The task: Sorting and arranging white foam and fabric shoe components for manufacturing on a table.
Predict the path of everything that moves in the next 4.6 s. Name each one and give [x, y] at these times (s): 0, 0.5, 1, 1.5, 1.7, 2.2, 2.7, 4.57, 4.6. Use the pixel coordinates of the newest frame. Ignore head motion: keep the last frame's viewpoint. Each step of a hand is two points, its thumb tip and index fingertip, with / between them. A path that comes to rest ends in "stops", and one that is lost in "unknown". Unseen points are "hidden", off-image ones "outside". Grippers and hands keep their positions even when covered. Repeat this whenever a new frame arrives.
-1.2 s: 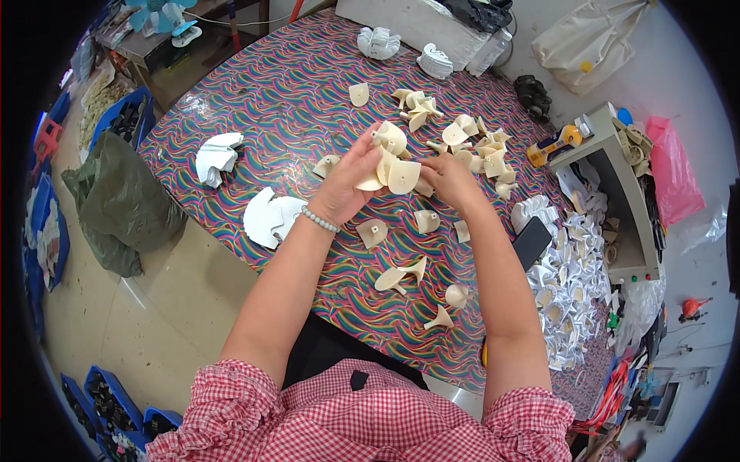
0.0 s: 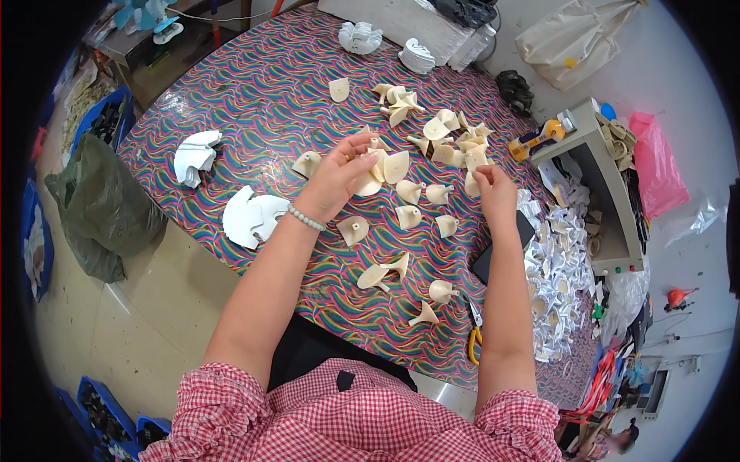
cream plastic shoe heel: [395, 166] [398, 172] [382, 186] [367, 199] stops
cream plastic shoe heel: [377, 163] [379, 166] [351, 137] [355, 142] [364, 147] [414, 182] [411, 198] [371, 165] [370, 166]
cream plastic shoe heel: [367, 184] [368, 189] [361, 161] [358, 165] [365, 170] [395, 163] [387, 198] [350, 169] [349, 170]
left hand: [371, 153]/[376, 137] [374, 167]/[381, 144] [352, 137]/[345, 113] [352, 136]/[353, 117] [359, 138]/[361, 123] [379, 158]/[388, 144] [389, 176]/[398, 173] [344, 147]/[358, 143] [342, 147]/[356, 143]
right hand: [476, 174]/[479, 173] [438, 171]/[437, 156] [381, 176]/[388, 171] [374, 215]/[372, 210] [388, 196]/[390, 190] [410, 195]/[418, 167] [400, 190]/[403, 180] [498, 255]/[525, 246] [498, 254]/[528, 246]

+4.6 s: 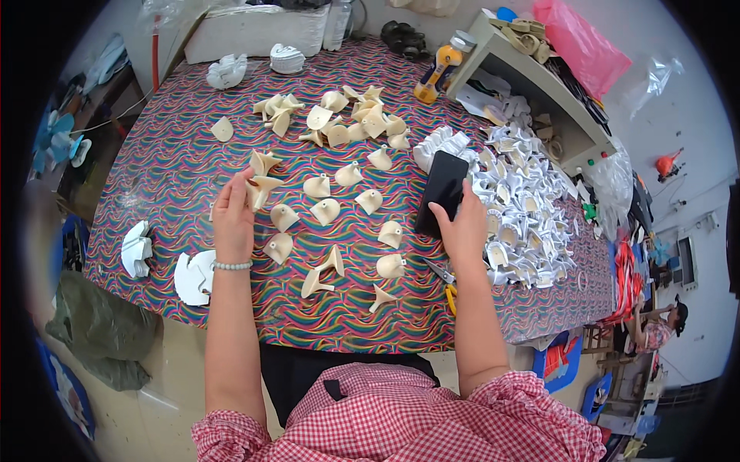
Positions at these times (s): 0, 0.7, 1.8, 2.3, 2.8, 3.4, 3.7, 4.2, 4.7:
black smartphone: [443, 193] [259, 105] [167, 176] stops
cream plastic shoe heel: [267, 185] [285, 181] [295, 199] [429, 171] [408, 193] stops
cream plastic shoe heel: [254, 198] [280, 192] [283, 206] [270, 196] [263, 202] [263, 221] stops
pair of cream plastic shoe heels: [264, 162] [264, 162] [264, 162] [264, 162] [264, 162] [259, 162] [270, 141] [406, 294] [378, 327]
left hand: [238, 181]/[251, 170] [266, 174]/[278, 170] [276, 184]/[289, 178] [247, 182]/[256, 163] [253, 182]/[255, 173] [255, 186]/[253, 188] [249, 185]/[244, 171] [228, 187]/[226, 170] [378, 345]/[375, 306]
right hand: [439, 206]/[469, 183] [268, 93]/[269, 90] [286, 210]/[294, 195] [436, 162]/[431, 160] [438, 184]/[440, 172] [276, 171]/[256, 163] [274, 158]/[271, 140] [417, 297]/[415, 273] [382, 325]/[380, 302]

